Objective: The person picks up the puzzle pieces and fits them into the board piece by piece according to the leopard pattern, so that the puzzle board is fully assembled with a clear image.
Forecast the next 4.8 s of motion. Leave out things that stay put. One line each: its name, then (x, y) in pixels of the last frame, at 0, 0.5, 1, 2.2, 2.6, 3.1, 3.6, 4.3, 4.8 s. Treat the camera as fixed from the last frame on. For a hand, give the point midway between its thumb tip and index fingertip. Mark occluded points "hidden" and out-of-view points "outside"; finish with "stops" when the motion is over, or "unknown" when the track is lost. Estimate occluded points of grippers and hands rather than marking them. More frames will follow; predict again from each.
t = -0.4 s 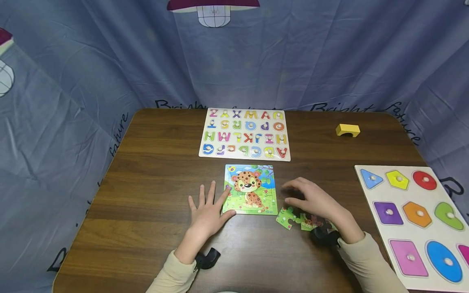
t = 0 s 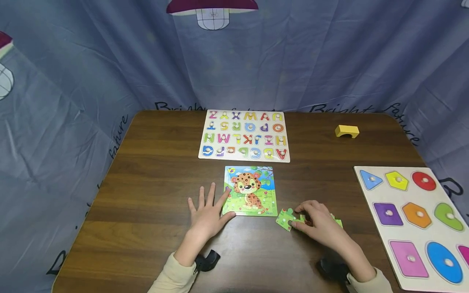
green grass corner jigsaw piece: (286, 219) (285, 218) (285, 207) (233, 204) stops
leopard body jigsaw piece: (309, 224) (309, 224) (309, 224) (309, 224) (309, 224) (309, 224) (309, 224) (306, 226) (288, 213)
right hand: (299, 219) (294, 224) (294, 212) (243, 204) (242, 205) (255, 206) (306, 214) (314, 230) (295, 215)

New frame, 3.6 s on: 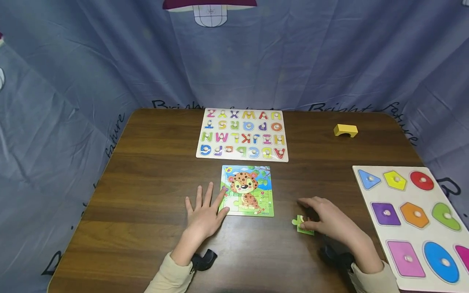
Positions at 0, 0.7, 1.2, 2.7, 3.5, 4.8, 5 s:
leopard body jigsaw piece: (304, 225) (305, 227) (286, 214) (247, 203) stops
right hand: (305, 214) (312, 230) (294, 216) (254, 204) (253, 208) (337, 225) (340, 229)

